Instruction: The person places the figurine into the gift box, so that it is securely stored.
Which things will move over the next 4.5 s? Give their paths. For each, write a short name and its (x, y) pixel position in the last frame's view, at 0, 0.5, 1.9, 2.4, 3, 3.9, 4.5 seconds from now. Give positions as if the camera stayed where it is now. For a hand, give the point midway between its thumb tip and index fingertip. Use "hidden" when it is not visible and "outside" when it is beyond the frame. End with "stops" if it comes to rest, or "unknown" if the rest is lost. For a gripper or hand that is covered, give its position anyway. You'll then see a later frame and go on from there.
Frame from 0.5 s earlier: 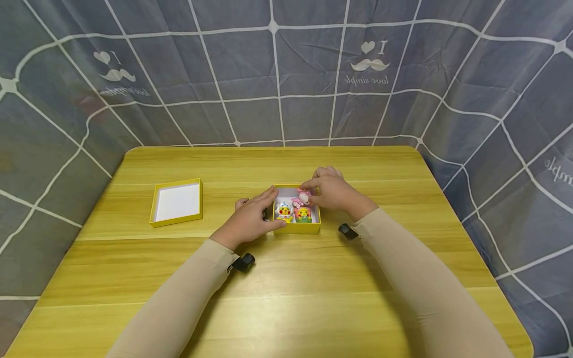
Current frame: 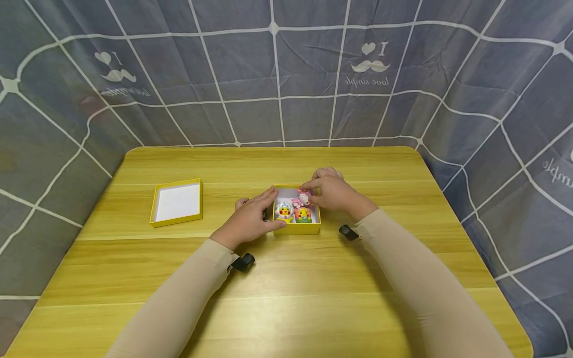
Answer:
right hand: (300, 196) (300, 196) (310, 198) stops

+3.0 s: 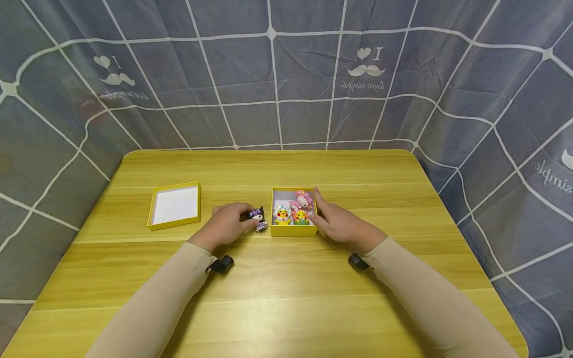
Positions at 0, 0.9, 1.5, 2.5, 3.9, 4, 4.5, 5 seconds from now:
purple and black figurine: (258, 219) (258, 219) (257, 219) (251, 192) (283, 189) stops
left hand: (255, 216) (253, 219) (253, 218) (247, 193) (280, 188) stops

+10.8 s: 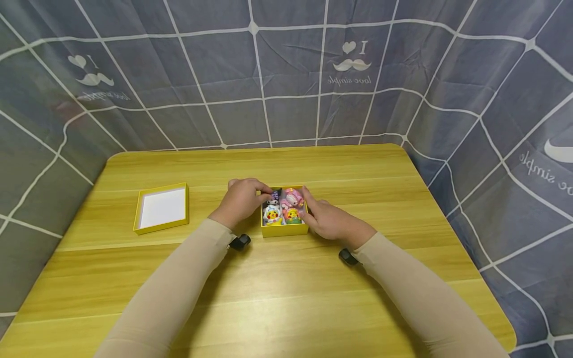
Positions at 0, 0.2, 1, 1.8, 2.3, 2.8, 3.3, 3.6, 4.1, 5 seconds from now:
left hand: (269, 196) (270, 196) (263, 189) (221, 180) (186, 184) (149, 196) (135, 205) stops

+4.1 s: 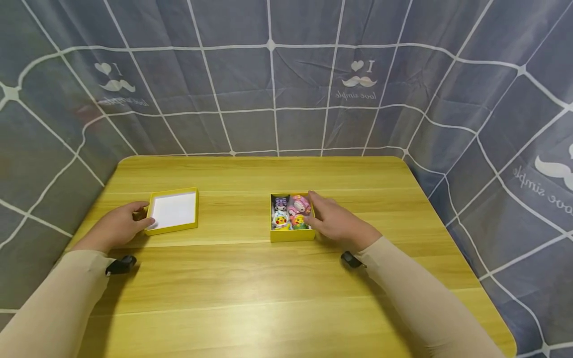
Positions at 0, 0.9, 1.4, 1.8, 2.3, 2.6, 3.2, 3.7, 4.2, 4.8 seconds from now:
yellow gift box lid: (173, 211) (172, 211) (171, 211) (169, 211) (170, 212) (170, 212) (170, 212) (171, 211) (172, 206) (180, 193)
left hand: (147, 212) (147, 211) (145, 209) (146, 208) (146, 208) (146, 208) (146, 209) (146, 208) (148, 202) (155, 189)
right hand: (303, 204) (234, 185) (195, 189) (186, 198) (188, 204) (188, 204) (188, 204) (187, 202) (190, 196) (199, 180)

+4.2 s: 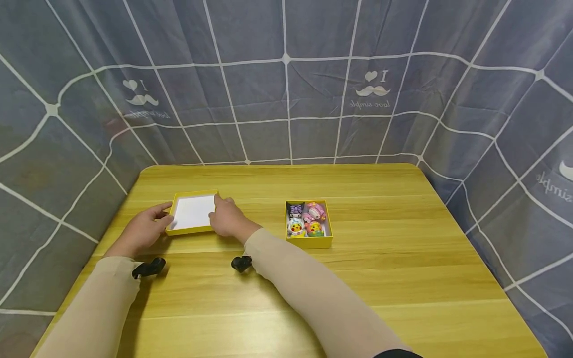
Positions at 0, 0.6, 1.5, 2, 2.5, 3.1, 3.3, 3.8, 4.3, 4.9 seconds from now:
yellow gift box lid: (193, 213) (201, 201) (244, 182) (277, 180) (297, 179) (303, 179) stops
left hand: (169, 209) (177, 197) (217, 177) (250, 175) (271, 176) (278, 175) stops
right hand: (209, 203) (218, 188) (262, 167) (296, 168) (317, 169) (324, 170) (324, 171) (324, 173) (327, 174) (329, 172)

